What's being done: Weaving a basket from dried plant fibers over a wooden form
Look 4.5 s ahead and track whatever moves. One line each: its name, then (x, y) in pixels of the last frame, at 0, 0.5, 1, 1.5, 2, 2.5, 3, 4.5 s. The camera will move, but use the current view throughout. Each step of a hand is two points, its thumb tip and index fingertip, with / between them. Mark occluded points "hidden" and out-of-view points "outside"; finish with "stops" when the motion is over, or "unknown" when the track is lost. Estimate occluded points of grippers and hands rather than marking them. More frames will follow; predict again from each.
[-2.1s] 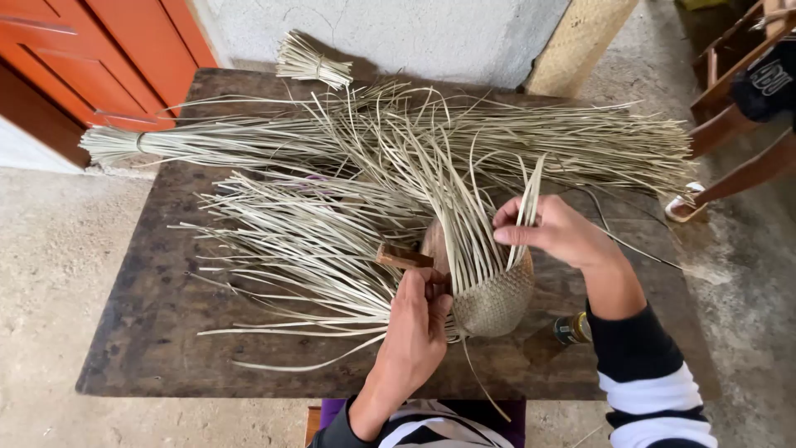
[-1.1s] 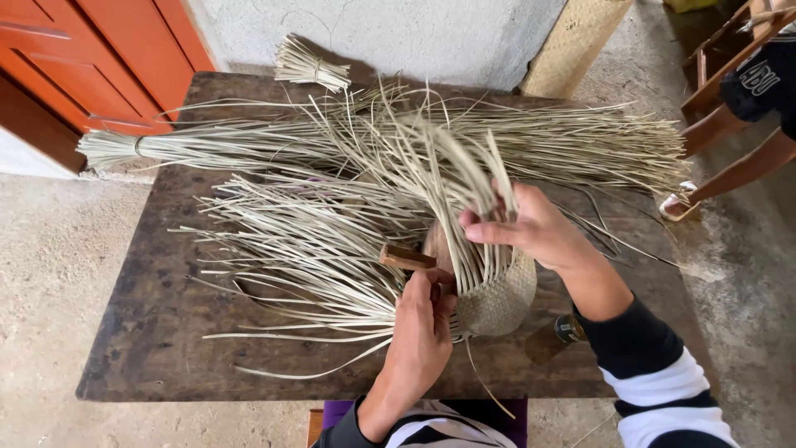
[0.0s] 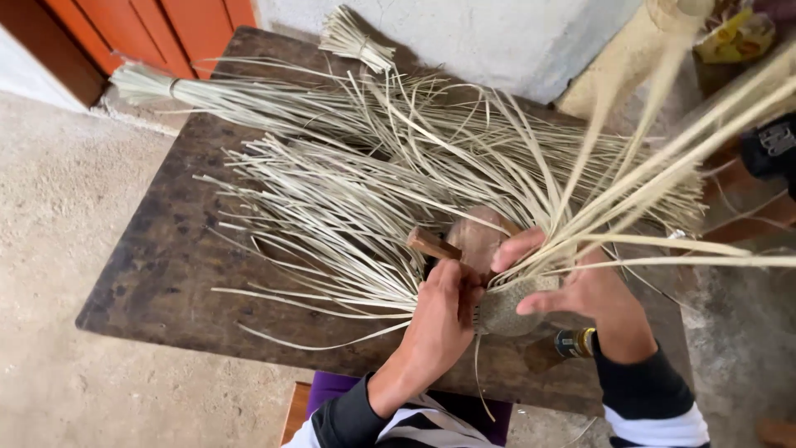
partly woven basket on a wooden form: (500, 271) (493, 269) (513, 269) (512, 267) (530, 260) (526, 256) (524, 255) (519, 264)
left hand: (472, 288)/(468, 288) (474, 286)/(462, 296) (475, 289)/(477, 292) (452, 311)/(474, 296) (486, 289)/(489, 292) (478, 298)/(488, 288) (479, 293)/(484, 292) (470, 294)/(478, 287)

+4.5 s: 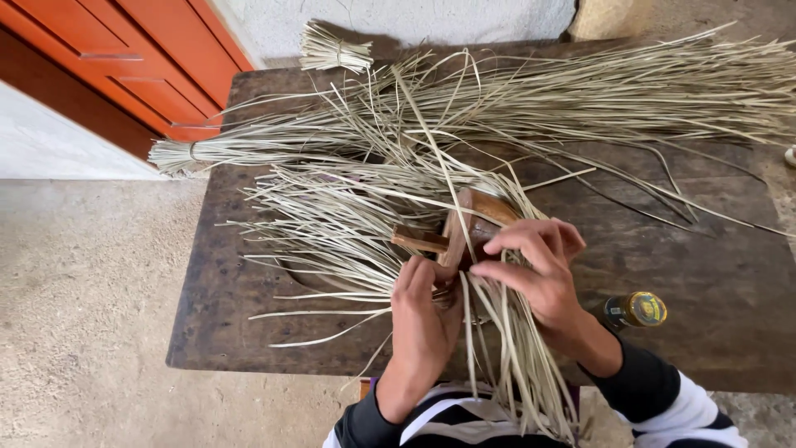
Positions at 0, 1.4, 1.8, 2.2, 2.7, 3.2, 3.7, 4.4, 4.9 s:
partly woven basket on a wooden form: (493, 251) (494, 257) (495, 255) (500, 259) (504, 260) (508, 260) stops
left hand: (448, 292)/(450, 285) (441, 290)/(468, 260) (464, 275)/(468, 261) (445, 277)/(466, 258) (465, 282)/(470, 240) (470, 295)/(480, 241) (465, 295)/(477, 235) (469, 283)/(473, 228) (481, 271)/(485, 224)
right hand: (477, 272)/(481, 254) (488, 272)/(479, 256) (492, 288)/(496, 286) (486, 273)/(489, 274) (499, 288)/(503, 287) (490, 262)/(495, 251) (513, 287)/(514, 281) (503, 287)/(515, 289) (521, 256)/(498, 258)

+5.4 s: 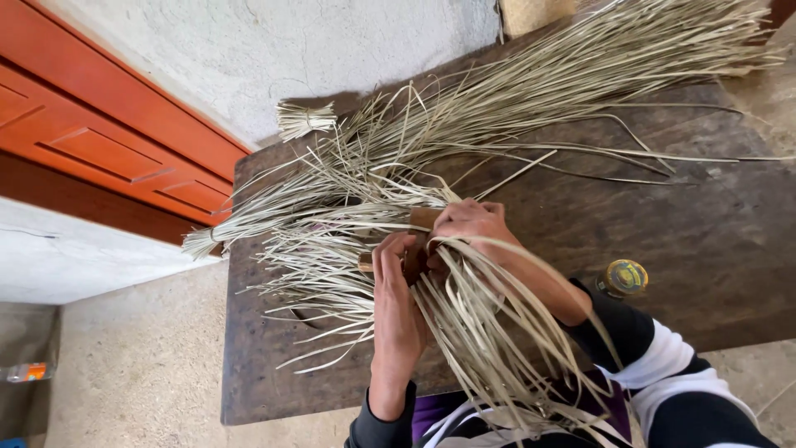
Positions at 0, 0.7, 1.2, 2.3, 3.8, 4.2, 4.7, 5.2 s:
left hand: (417, 295)/(413, 242) (428, 278)/(417, 237) (429, 295)/(423, 235) (424, 299)/(418, 222) (443, 283)/(457, 258) (433, 288)/(457, 254) (453, 271)/(457, 256) (455, 269)/(456, 256)
right hand: (454, 256)/(439, 245) (448, 263)/(450, 261) (475, 272)/(465, 278) (460, 269)/(466, 258) (476, 259)/(482, 261) (462, 244)/(467, 237) (483, 271)/(486, 259) (481, 250)/(480, 247)

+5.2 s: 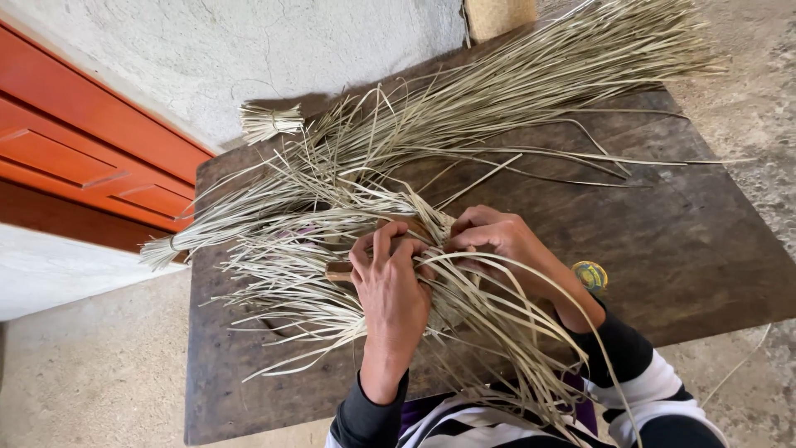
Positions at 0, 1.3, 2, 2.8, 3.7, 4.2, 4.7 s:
partly woven basket on a wooden form: (428, 271) (411, 277) (408, 276) (410, 282) (427, 267) (414, 275) (428, 269)
left hand: (423, 276)/(424, 262) (410, 264)/(435, 250) (419, 254)/(435, 252) (405, 266)/(430, 252) (275, 159)/(282, 192) (460, 331)/(468, 256) (469, 348)/(475, 260)
right hand: (446, 257)/(446, 254) (441, 353)/(415, 334) outside (442, 342)/(431, 308) (558, 438)/(552, 407) (431, 357)/(450, 330) outside

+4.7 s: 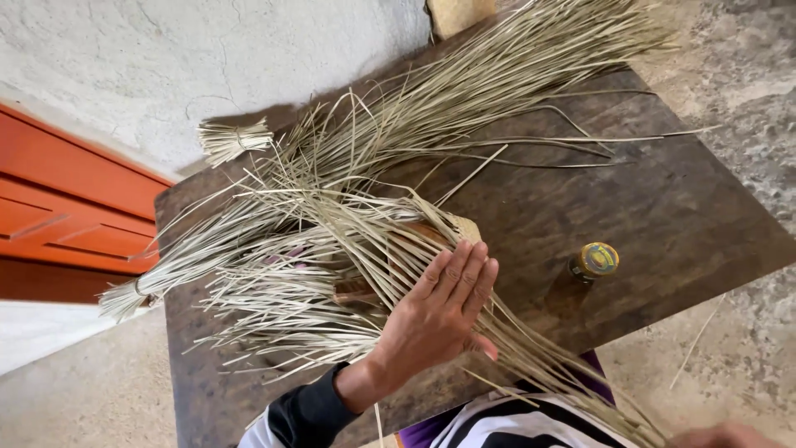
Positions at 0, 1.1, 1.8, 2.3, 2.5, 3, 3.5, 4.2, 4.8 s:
partly woven basket on a wooden form: (433, 276) (416, 277) (423, 281) (424, 305) (417, 312) (428, 286) (421, 284) (420, 280) (416, 278)
left hand: (502, 356)/(494, 261) (493, 369)/(479, 284) (496, 364)/(480, 285) (484, 372)/(480, 334) (385, 365)/(380, 340) (392, 308)/(382, 331) (404, 312)/(388, 334) (396, 321)/(395, 331) (386, 319)/(383, 326)
right hand: outside (452, 251)/(462, 255) (390, 338)/(385, 349) unknown

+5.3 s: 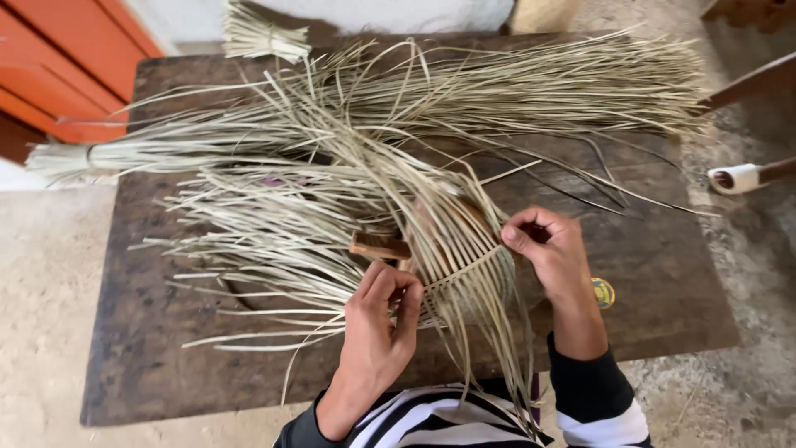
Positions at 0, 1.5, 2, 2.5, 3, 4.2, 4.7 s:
partly woven basket on a wooden form: (460, 256) (457, 255) (459, 257) (478, 252) (482, 248) (476, 253) (472, 257)
left hand: (422, 290)/(421, 295) (408, 294)/(407, 300) (408, 291)/(407, 289) (431, 289)/(424, 289) (420, 289)/(425, 297) (428, 286)/(420, 296) (437, 285)/(423, 290)
right hand: (502, 233)/(507, 231) (419, 301)/(431, 309) (430, 313)/(435, 305) (443, 299)/(448, 280) (449, 296)/(453, 277) (533, 287)/(542, 275) (519, 296)/(530, 259)

